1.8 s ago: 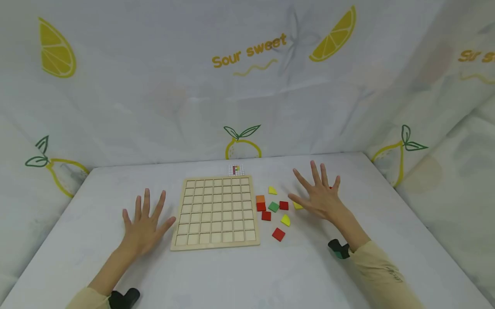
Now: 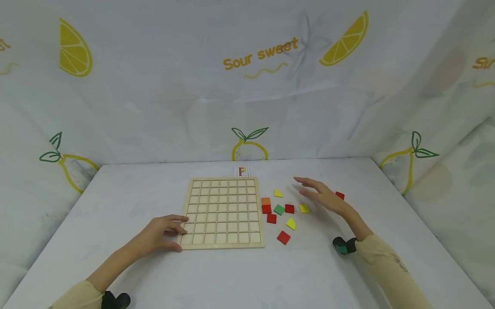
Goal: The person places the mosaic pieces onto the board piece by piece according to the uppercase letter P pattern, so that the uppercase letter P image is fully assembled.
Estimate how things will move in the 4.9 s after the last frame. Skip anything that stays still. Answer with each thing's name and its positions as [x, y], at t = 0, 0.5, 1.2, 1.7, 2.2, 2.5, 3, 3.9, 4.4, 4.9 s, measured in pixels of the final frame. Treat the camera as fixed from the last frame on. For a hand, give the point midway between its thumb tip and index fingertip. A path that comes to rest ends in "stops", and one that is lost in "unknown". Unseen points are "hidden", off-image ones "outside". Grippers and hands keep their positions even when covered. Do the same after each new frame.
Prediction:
yellow quarter-circle tile: [278, 193] [278, 193] [277, 194] [275, 192] [278, 190] [281, 189] [277, 189] [255, 187] [245, 186] [236, 187]
right hand: [304, 186] [295, 191] [282, 193] [281, 194] [284, 192] [288, 190] [284, 190] [262, 188] [251, 187] [242, 188]

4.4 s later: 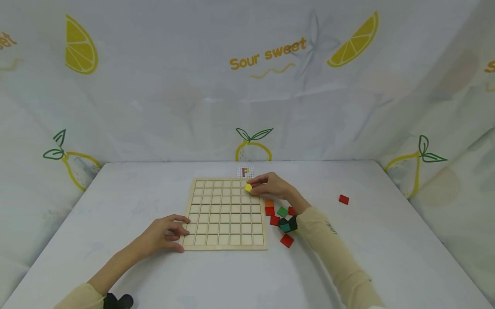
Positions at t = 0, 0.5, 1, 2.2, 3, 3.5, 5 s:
yellow quarter-circle tile: [248, 187] [240, 188] [236, 189] stops
right hand: [255, 189] [245, 189] [242, 189] [242, 191] [273, 190] [273, 196] [275, 193]

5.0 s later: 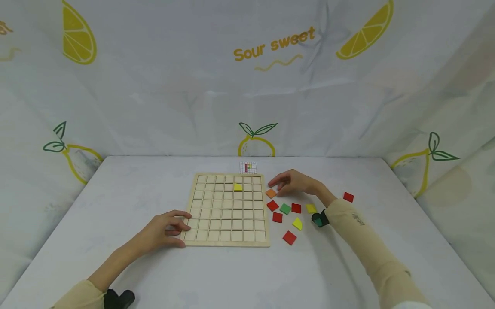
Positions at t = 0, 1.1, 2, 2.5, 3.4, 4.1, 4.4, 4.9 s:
orange square tile: [271, 193] [277, 188] [280, 184] [267, 185] [251, 183] [237, 184] [234, 184] [231, 186]
right hand: [279, 190] [285, 189] [288, 185] [275, 185] [260, 184] [246, 184] [242, 184] [238, 185]

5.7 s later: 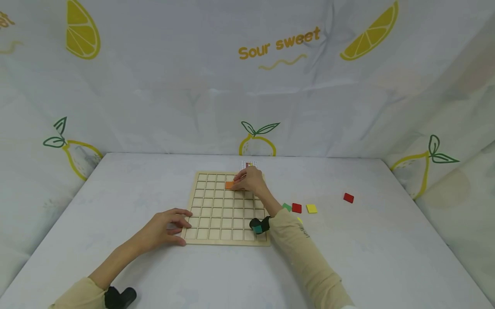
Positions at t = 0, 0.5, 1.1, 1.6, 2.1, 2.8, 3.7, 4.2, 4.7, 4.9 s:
right hand: [239, 184] [248, 180] [277, 182] [312, 187] [341, 187] [360, 186] [356, 195] stops

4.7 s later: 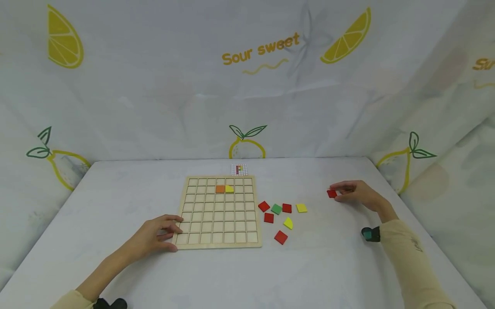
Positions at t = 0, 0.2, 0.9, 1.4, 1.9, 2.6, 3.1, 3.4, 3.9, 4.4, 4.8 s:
red square tile: [332, 193] [332, 193] [333, 191] [333, 186] [321, 183] [292, 181] [265, 182] [252, 183] [235, 184] [221, 185] [216, 186]
right hand: [340, 193] [340, 193] [343, 192] [343, 189] [331, 187] [300, 184] [273, 184] [259, 185] [241, 186] [228, 186] [223, 186]

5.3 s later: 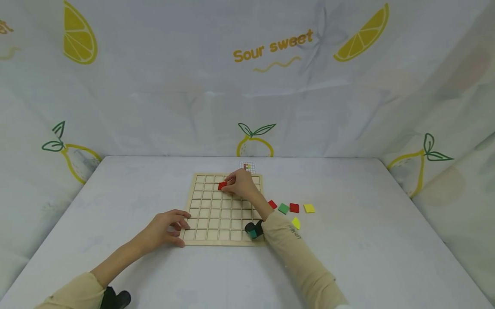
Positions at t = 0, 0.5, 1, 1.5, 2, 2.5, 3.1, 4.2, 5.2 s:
right hand: [229, 186] [227, 186] [226, 186] [229, 183] [239, 183] [258, 190] [278, 211] [293, 241] [292, 245]

